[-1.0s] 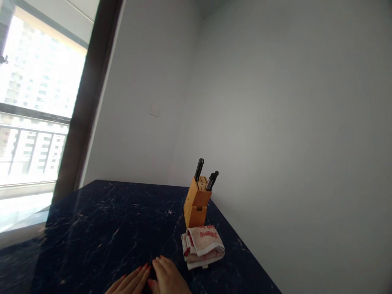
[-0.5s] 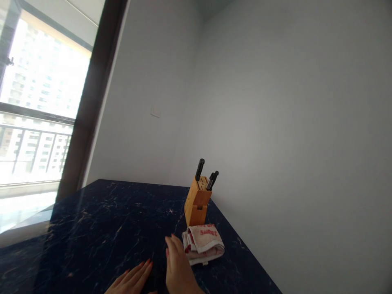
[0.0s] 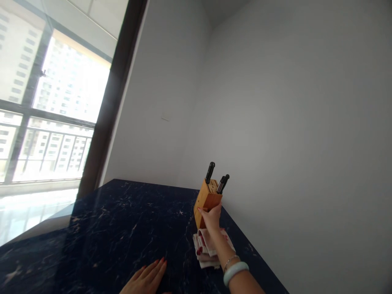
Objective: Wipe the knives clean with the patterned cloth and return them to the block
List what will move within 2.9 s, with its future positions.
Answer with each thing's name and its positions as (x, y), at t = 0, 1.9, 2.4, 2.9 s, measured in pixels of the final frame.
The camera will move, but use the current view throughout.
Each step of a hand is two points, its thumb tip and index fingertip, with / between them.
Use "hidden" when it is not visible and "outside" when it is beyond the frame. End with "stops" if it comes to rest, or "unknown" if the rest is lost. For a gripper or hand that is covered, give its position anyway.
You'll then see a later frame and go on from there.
wooden knife block: (208, 203) (139, 205) (125, 199) (116, 197)
cleaver with black handle: (209, 174) (142, 166) (124, 161) (115, 154)
left hand: (170, 293)/(171, 264) (129, 224)/(129, 216) (106, 213)/(106, 206) (91, 216)/(89, 212)
right hand: (202, 207)/(219, 199) (140, 221)/(149, 207) unknown

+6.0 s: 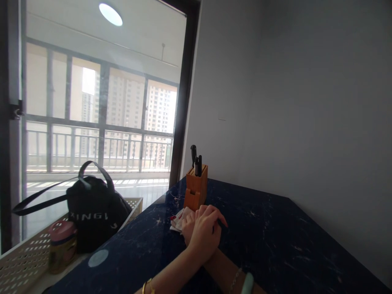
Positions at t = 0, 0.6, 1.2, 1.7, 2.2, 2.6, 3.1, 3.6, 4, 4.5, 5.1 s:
left hand: (215, 223)/(223, 225) (212, 225)/(221, 226) (230, 260)/(238, 251) (246, 284)/(244, 256) (247, 286)/(248, 264) (248, 288)/(249, 265) (246, 291)/(249, 265) unknown

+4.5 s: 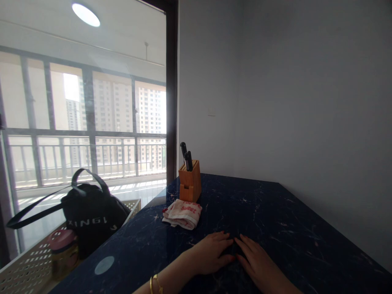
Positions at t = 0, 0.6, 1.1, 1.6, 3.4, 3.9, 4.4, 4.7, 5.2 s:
wooden knife block: (190, 182) (190, 182) (190, 182) (190, 182) (205, 185) (247, 191) (257, 189) stops
white cloth with red pattern: (183, 214) (183, 214) (183, 214) (183, 214) (241, 241) (247, 245) (265, 230) stops
cleaver with black handle: (184, 151) (184, 151) (184, 151) (184, 151) (199, 153) (241, 158) (251, 158) stops

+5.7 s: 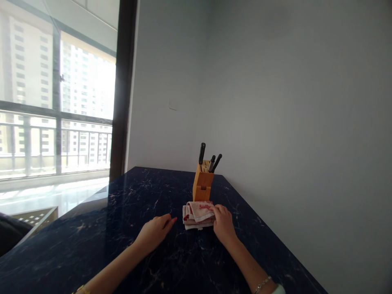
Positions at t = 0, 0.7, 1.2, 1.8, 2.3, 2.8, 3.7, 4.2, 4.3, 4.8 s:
white cloth with red pattern: (199, 215) (182, 216) (182, 216) (182, 216) (182, 216) (182, 216) (182, 216) (182, 216) (182, 216) (197, 213)
cleaver with black handle: (202, 155) (202, 155) (202, 155) (202, 155) (202, 152) (203, 144) (173, 187) (177, 207) (175, 209) (159, 208)
left hand: (175, 219)/(170, 230) (180, 232)/(172, 243) (180, 232)/(173, 242) (180, 232)/(173, 242) (180, 232)/(173, 242) (180, 231)/(172, 241) (179, 228)/(175, 236) unknown
right hand: (219, 221)/(210, 210) (202, 193)/(215, 183) (212, 176)/(220, 159) (195, 151)/(198, 151) (199, 146)/(201, 145) (203, 128)/(205, 127) (163, 212)/(156, 211) (164, 240)/(158, 238) (161, 245)/(156, 242) (197, 223)/(191, 215)

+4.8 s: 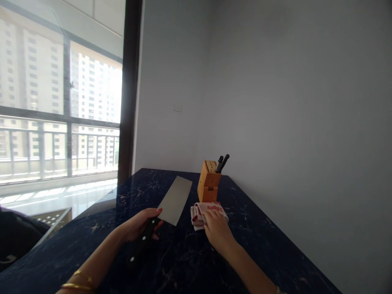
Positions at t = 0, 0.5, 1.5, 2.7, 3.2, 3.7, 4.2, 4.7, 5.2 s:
white cloth with red pattern: (208, 213) (218, 216) (209, 221) (197, 223) (199, 224) (199, 224) (196, 223) (197, 222) (199, 220)
cleaver with black handle: (168, 208) (170, 233) (176, 239) (174, 246) stops
left hand: (164, 209)/(165, 217) (164, 223)/(157, 240) (177, 235)/(170, 241) (178, 230)/(168, 241) (179, 231)/(169, 243) stops
right hand: (206, 223)/(200, 216) (220, 220)/(219, 218) (198, 218)/(193, 216) (188, 242)/(182, 231) (189, 246)/(185, 228) (187, 255)/(182, 231) (223, 225)/(215, 206) (224, 227)/(224, 221) (228, 215)/(222, 210)

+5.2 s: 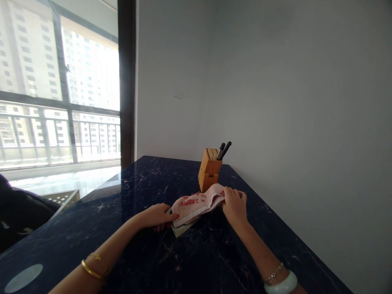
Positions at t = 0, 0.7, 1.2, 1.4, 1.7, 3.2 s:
white cloth with red pattern: (198, 203) (207, 209) (204, 208) (220, 204) (221, 204) (219, 198)
cleaver with black handle: (177, 226) (178, 226) (175, 225) (181, 220) (182, 219) (181, 208)
left hand: (180, 215)/(172, 222) (182, 222)/(172, 222) (180, 229)/(173, 222) (181, 229)/(174, 221) (181, 230)/(173, 221) (173, 200)/(168, 206)
right hand: (227, 199)/(222, 195) (192, 230)/(181, 212) (192, 231)/(178, 214) (209, 223)/(194, 204) (210, 221)/(195, 202) (207, 207)/(198, 187)

